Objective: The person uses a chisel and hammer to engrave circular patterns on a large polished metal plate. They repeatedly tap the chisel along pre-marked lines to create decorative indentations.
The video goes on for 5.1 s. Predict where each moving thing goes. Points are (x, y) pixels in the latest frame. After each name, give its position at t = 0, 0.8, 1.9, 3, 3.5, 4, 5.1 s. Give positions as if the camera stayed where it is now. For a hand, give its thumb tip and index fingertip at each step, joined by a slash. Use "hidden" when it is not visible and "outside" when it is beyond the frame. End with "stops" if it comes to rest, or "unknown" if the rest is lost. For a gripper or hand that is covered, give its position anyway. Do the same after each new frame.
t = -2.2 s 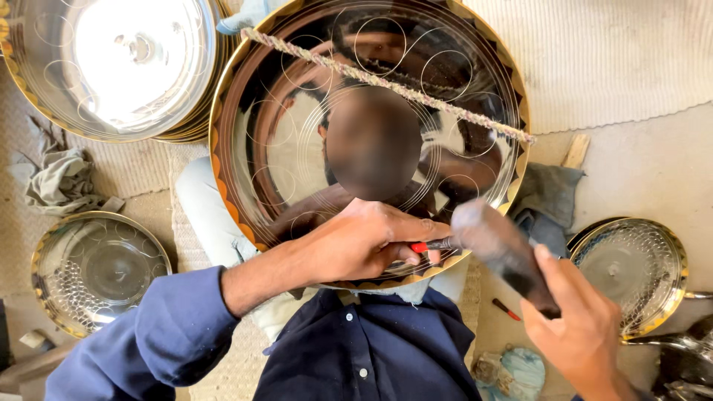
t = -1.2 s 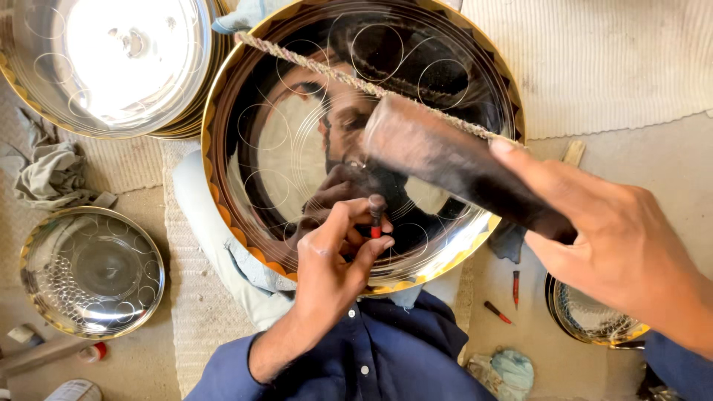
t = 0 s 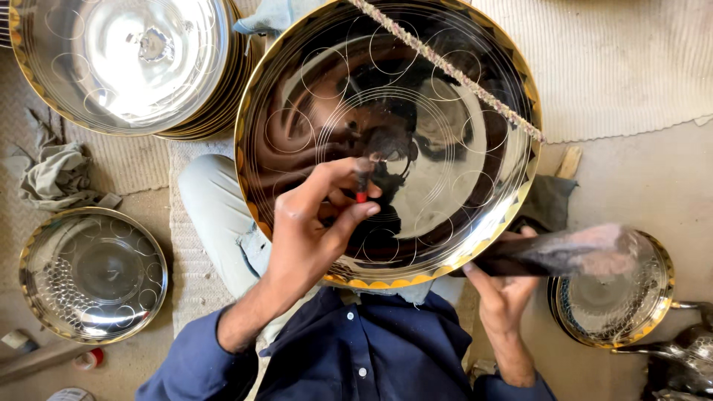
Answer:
small metal chisel with red band: (362, 184) (374, 184) (424, 209) (422, 202) (423, 208) (384, 187) (328, 216)
dark wooden mallet block: (551, 254) (633, 165) (515, 227) (535, 228) (563, 219) (475, 171) (539, 160)
left hand: (370, 205)/(366, 163) (382, 202)/(369, 165) (395, 221)/(441, 192) (401, 220)/(437, 188) (389, 218)/(439, 188) (376, 199)/(382, 166) (345, 202)/(332, 191)
right hand: (472, 267)/(518, 229) (546, 259)/(626, 173) (519, 263)/(561, 216) (526, 263)/(577, 223) (524, 255)/(555, 216) (538, 226)/(514, 149) (523, 204)/(606, 143)

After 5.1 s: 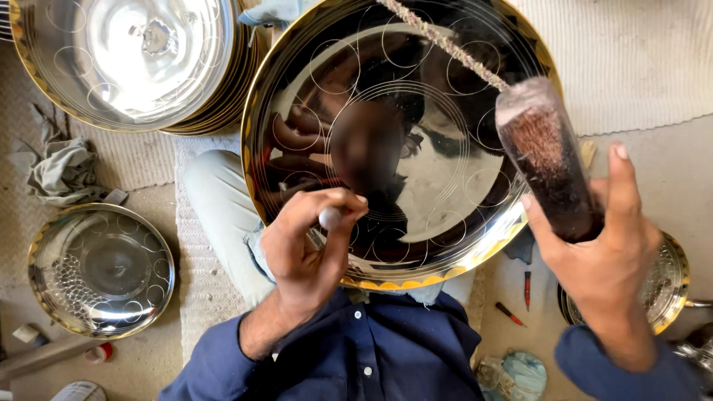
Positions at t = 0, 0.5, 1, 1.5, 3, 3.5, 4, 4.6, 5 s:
small metal chisel with red band: (331, 219) (382, 205) (424, 222) (436, 235) (357, 210) (378, 214) (403, 211) (441, 254) (441, 281)
dark wooden mallet block: (548, 159) (578, 250) (594, 256) (514, 240) (497, 130) (463, 190) (511, 191) (532, 270) (561, 312)
left hand: (348, 205)/(335, 194) (389, 223)/(391, 184) (404, 243)/(435, 203) (406, 248)/(454, 216) (376, 226)/(351, 198) (385, 225)/(372, 193) (396, 231)/(409, 191) (420, 265)/(470, 245) (413, 285)/(468, 277)
right hand: (531, 205)/(619, 142) (496, 251)/(562, 227) (516, 289)/(572, 255) (517, 283)/(552, 243) (572, 199)/(568, 105) (546, 229)/(492, 158) (544, 253)/(551, 168) (508, 306)/(564, 271) (506, 310)/(578, 296)

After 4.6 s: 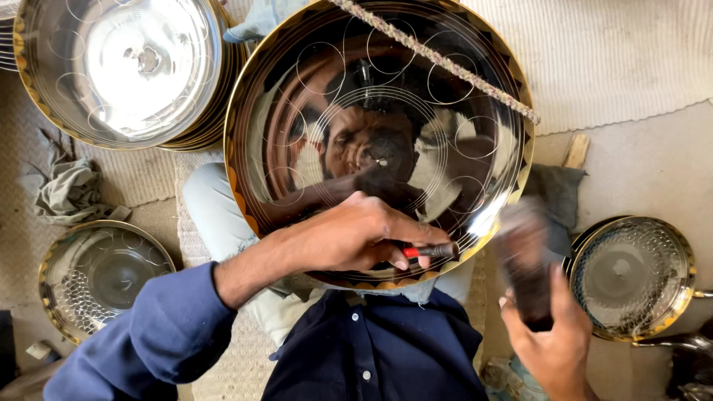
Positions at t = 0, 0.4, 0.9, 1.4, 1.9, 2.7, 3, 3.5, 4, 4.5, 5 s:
small metal chisel with red band: (430, 252) (432, 279) (432, 261) (432, 256) (403, 220) (351, 212) (350, 209) (339, 210) (352, 209) (395, 216) (428, 246)
dark wooden mallet block: (526, 265) (557, 307) (555, 298) (530, 289) (483, 222) (448, 162) (515, 120) (446, 167) (436, 174) (490, 211) (530, 253)
left hand: (410, 264)/(457, 242) (404, 284)/(457, 273) (399, 256)/(458, 253) (405, 256)/(457, 251) (384, 230)/(413, 195) (366, 225)/(346, 197) (364, 222)/(347, 198) (363, 219)/(337, 201) (369, 220)/(347, 203) (384, 227)/(407, 190) (397, 254)/(442, 239)
right hand: (505, 303)/(556, 265) (503, 307)/(573, 290) (505, 305)/(582, 293) (498, 298)/(547, 285) (522, 266)/(536, 207) (551, 219)/(501, 130) (545, 212)/(596, 114) (560, 200)/(492, 141) (543, 219)/(465, 148) (551, 259)/(538, 188) (504, 285)/(539, 245)

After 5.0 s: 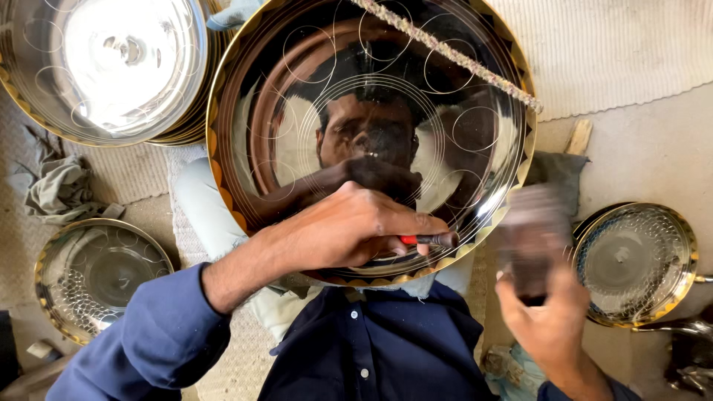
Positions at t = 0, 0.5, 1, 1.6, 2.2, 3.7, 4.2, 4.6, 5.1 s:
small metal chisel with red band: (427, 239) (361, 201) (348, 207) (384, 210) (428, 239) (427, 232) (425, 258) (415, 226) (350, 206)
dark wooden mallet block: (533, 243) (508, 228) (625, 124) (472, 193) (498, 249) (512, 288) (547, 306) (533, 235) (453, 178)
left hand: (395, 249)/(442, 232) (371, 223)/(360, 180) (370, 221)/(342, 196) (383, 225)/(387, 184) (397, 248)/(445, 226) (395, 243)/(450, 220) (386, 256)/(447, 254) (384, 240)/(429, 212) (353, 218)/(349, 186)
right hand: (505, 276)/(541, 235) (512, 262)/(548, 223) (551, 211)/(553, 177) (541, 237)/(511, 156) (520, 290)/(541, 242) (485, 306)/(538, 288) (496, 299)/(520, 290) (499, 282)/(548, 228) (525, 223)/(490, 150)

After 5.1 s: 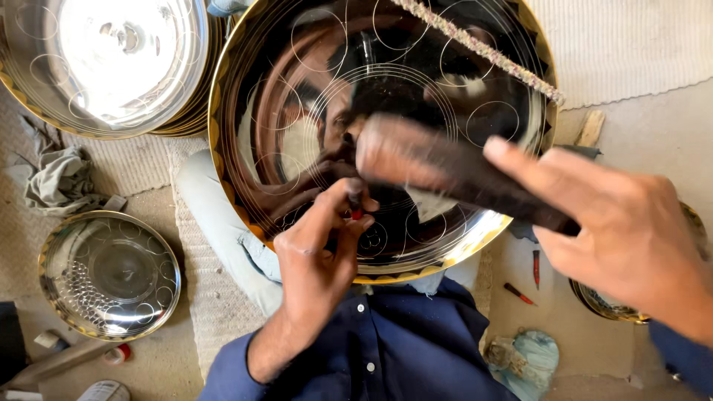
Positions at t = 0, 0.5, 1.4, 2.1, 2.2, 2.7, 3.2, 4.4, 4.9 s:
small metal chisel with red band: (355, 203) (327, 210) hidden (345, 209) (351, 203) (355, 206) (372, 207) (395, 211) (381, 207)
dark wooden mallet block: (462, 173) (399, 161) (559, 212) (532, 239) (566, 243) (670, 234) (479, 184) (517, 271) (635, 187)
left hand: (358, 216)/(354, 182) (351, 218)/(321, 206) (265, 305)/(258, 289) (362, 232)/(342, 190) (363, 226)/(348, 184) (363, 227)/(350, 187) (369, 232)/(370, 186) (386, 235)/(411, 194) (367, 228)/(386, 184)
right hand: (537, 220)/(503, 144) (534, 194)/(438, 135) (502, 247)/(545, 212) (478, 271)/(506, 259) (490, 277)/(514, 266) (566, 252)/(621, 208) (527, 246)/(516, 173) (480, 299)/(533, 265) (556, 249)/(611, 192)

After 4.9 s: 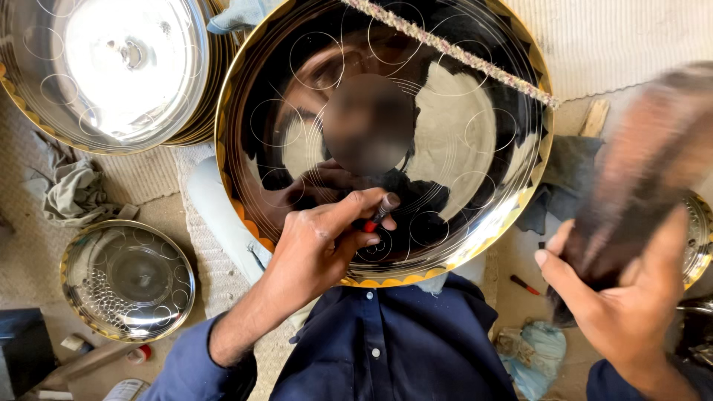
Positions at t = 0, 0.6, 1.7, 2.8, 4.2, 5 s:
small metal chisel with red band: (381, 213) (341, 223) (384, 216) (393, 220) (391, 220) (351, 210)
dark wooden mallet block: (629, 189) (433, 192) (500, 194) (548, 237) (489, 216) (446, 177)
left hand: (368, 234)/(385, 191) (352, 229)/(333, 200) (375, 246)/(388, 193) (379, 245)/(404, 198) (381, 242)/(395, 200) (362, 233)/(345, 202)
right hand: (553, 251)/(607, 194) (512, 235)/(455, 161) (517, 265)/(520, 168) (516, 281)/(560, 236) (529, 269)/(520, 199) (527, 233)/(467, 165)

